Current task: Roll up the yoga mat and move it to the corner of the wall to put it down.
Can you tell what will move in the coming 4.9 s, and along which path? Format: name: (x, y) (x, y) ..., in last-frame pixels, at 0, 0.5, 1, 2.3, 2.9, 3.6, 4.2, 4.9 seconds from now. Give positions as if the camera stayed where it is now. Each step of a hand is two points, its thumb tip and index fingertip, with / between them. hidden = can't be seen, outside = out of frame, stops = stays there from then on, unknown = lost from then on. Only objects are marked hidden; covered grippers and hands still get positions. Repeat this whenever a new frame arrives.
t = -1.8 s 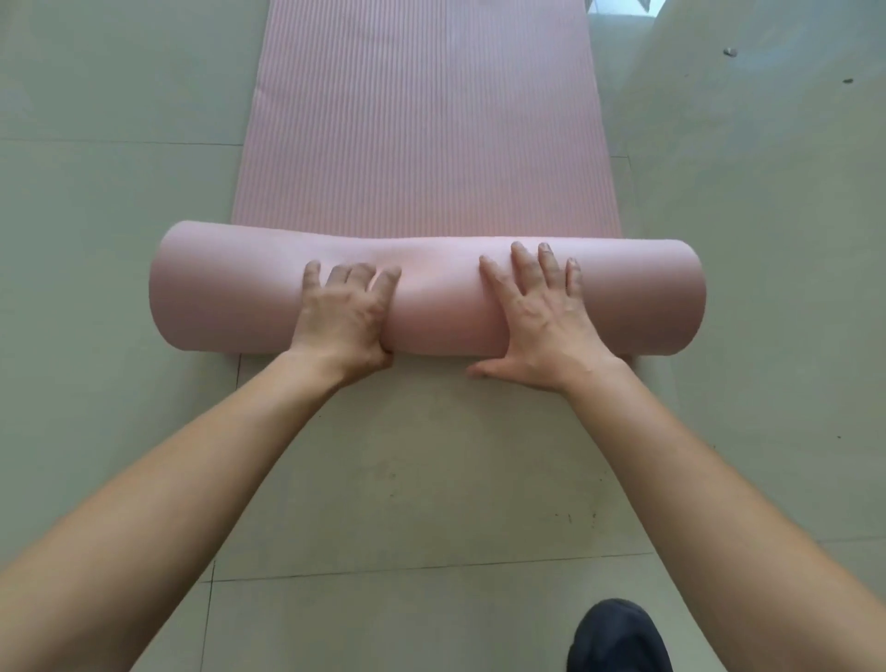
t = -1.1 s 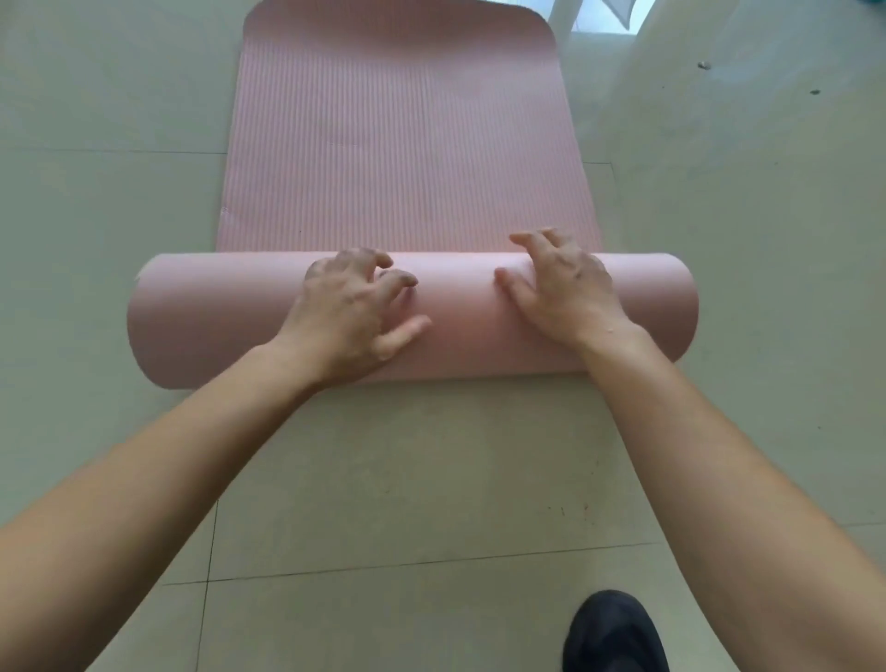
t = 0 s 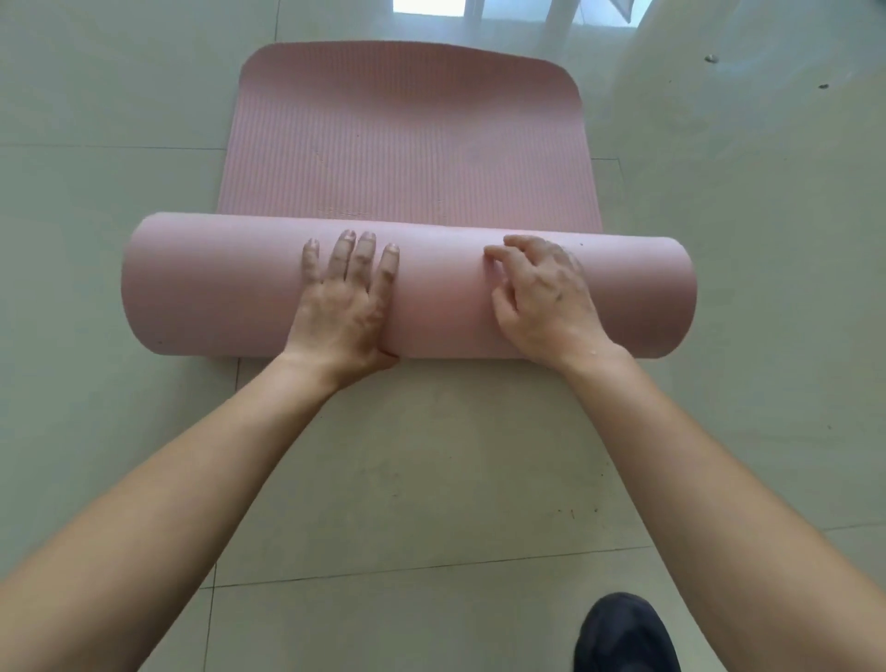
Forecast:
pink yoga mat: (415, 256) (419, 323) (411, 253) (406, 268) outside hidden outside hidden
left hand: (391, 368)/(381, 258) (405, 388)/(396, 301) (404, 332)/(403, 214) (418, 312)/(410, 204) outside unknown
right hand: (498, 285)/(491, 254) (483, 391)/(471, 271) (461, 332)/(490, 221) (569, 225)/(542, 244) outside unknown

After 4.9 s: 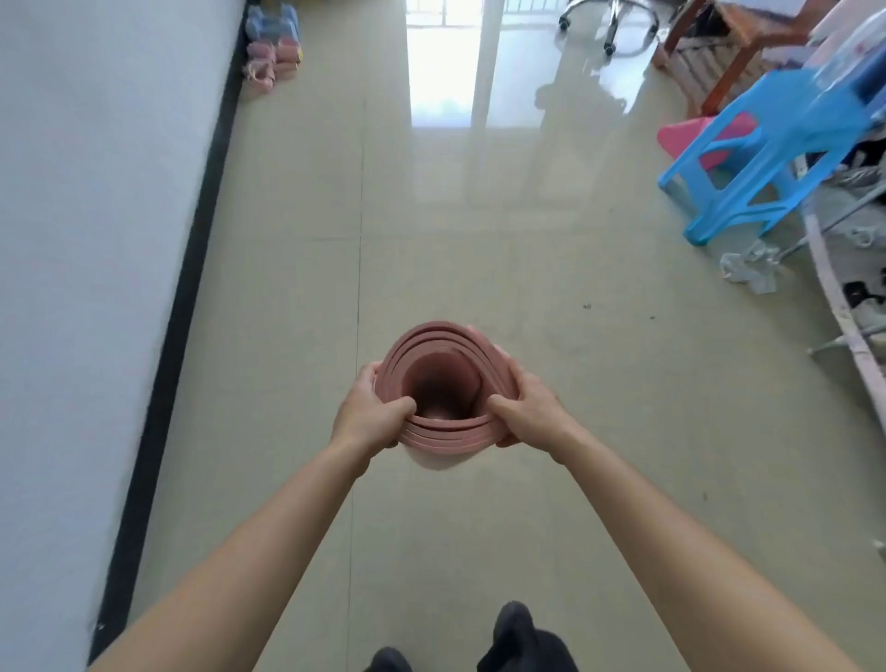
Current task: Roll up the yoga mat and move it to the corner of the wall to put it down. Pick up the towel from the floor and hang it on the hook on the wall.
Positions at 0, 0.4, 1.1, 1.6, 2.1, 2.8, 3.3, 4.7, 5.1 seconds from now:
pink yoga mat: (443, 395) (504, 226) outside outside outside outside outside outside outside
left hand: (411, 407)/(399, 371) (471, 185)/(478, 171) outside outside outside outside outside outside outside
right hand: (495, 402)/(480, 341) (564, 208)/(560, 155) outside outside outside outside outside outside outside

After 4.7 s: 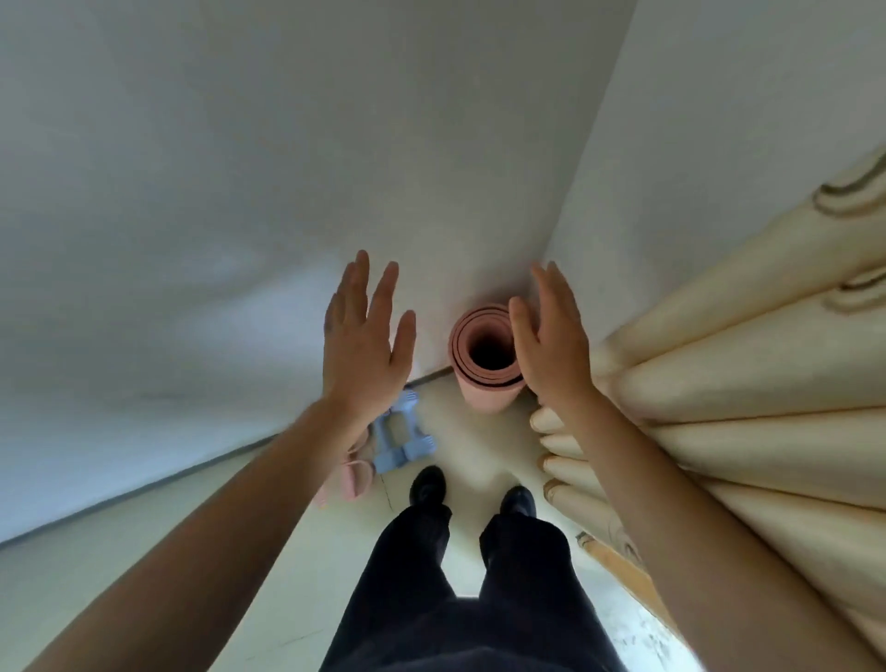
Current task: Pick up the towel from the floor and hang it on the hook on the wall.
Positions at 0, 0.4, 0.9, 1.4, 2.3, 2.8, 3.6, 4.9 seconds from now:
left hand: (405, 314)/(389, 268) (24, 522)/outside unknown
right hand: (518, 301)/(536, 268) (222, 357)/(215, 275) unknown

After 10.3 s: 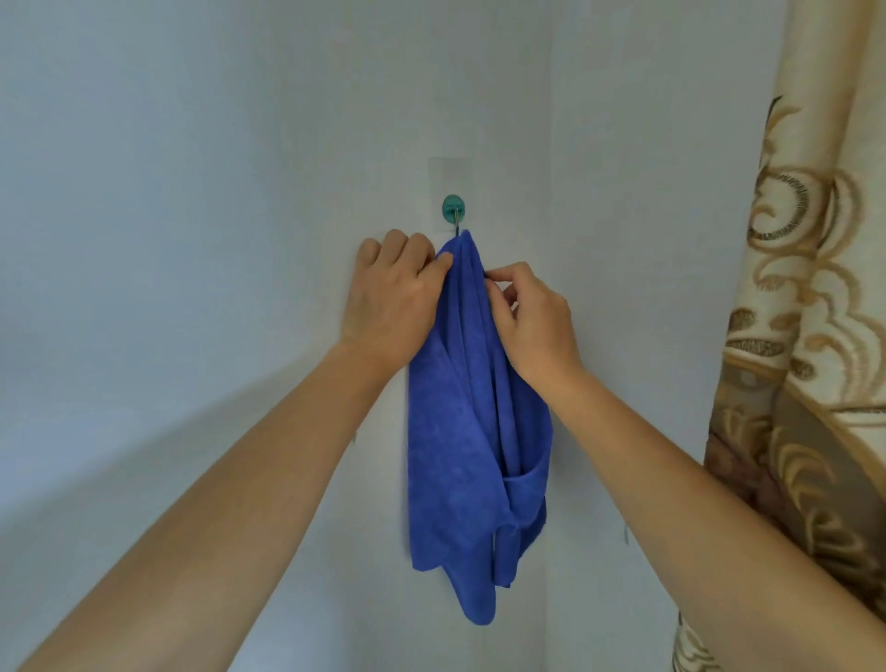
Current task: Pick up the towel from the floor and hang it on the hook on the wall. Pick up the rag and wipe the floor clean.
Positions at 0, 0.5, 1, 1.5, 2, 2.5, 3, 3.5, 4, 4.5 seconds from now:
blue towel: (471, 423) (471, 401) (471, 401) hidden hidden hidden hidden hidden hidden hidden
left hand: (426, 265)/(427, 268) (286, 470)/(263, 413) unknown
right hand: (492, 283)/(487, 280) (446, 431)/(467, 374) outside unknown

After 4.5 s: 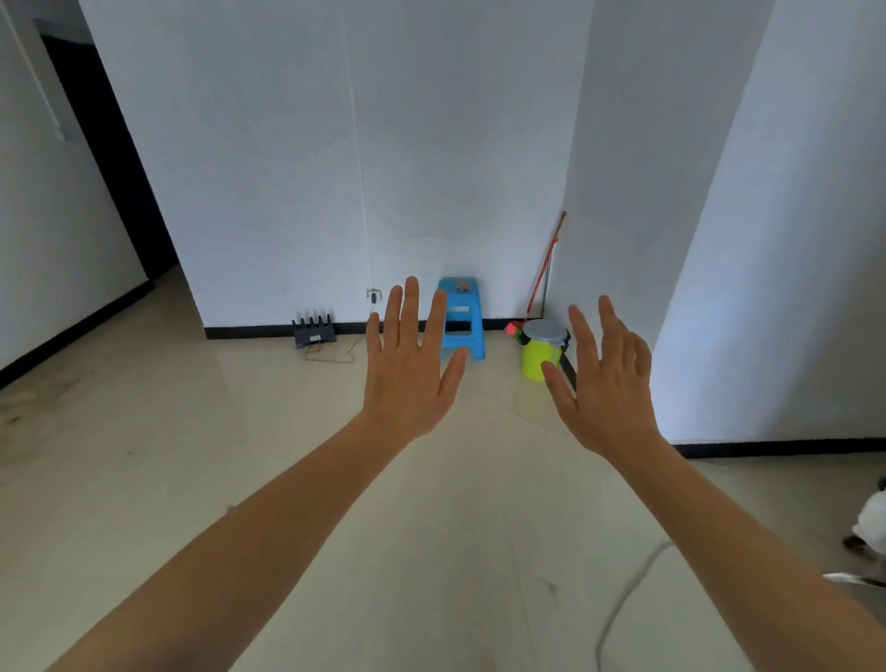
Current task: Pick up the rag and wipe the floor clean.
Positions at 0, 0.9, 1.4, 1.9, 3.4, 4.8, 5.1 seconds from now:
small gray-brown rag: (462, 287) (462, 287) (462, 287) (462, 287) (492, 241) (323, 266) (285, 300)
left hand: (457, 349)/(435, 296) (424, 179)/(414, 161) (445, 199)/(440, 189) (435, 223)/(433, 215) (462, 234)/(467, 231) (372, 236)/(387, 241) (353, 279)/(364, 277)
right hand: (550, 364)/(574, 312) (461, 190)/(474, 169) (473, 202)/(481, 190) (461, 226)/(467, 220) (489, 235)/(492, 239) (320, 264)/(319, 269) (281, 299)/(278, 306)

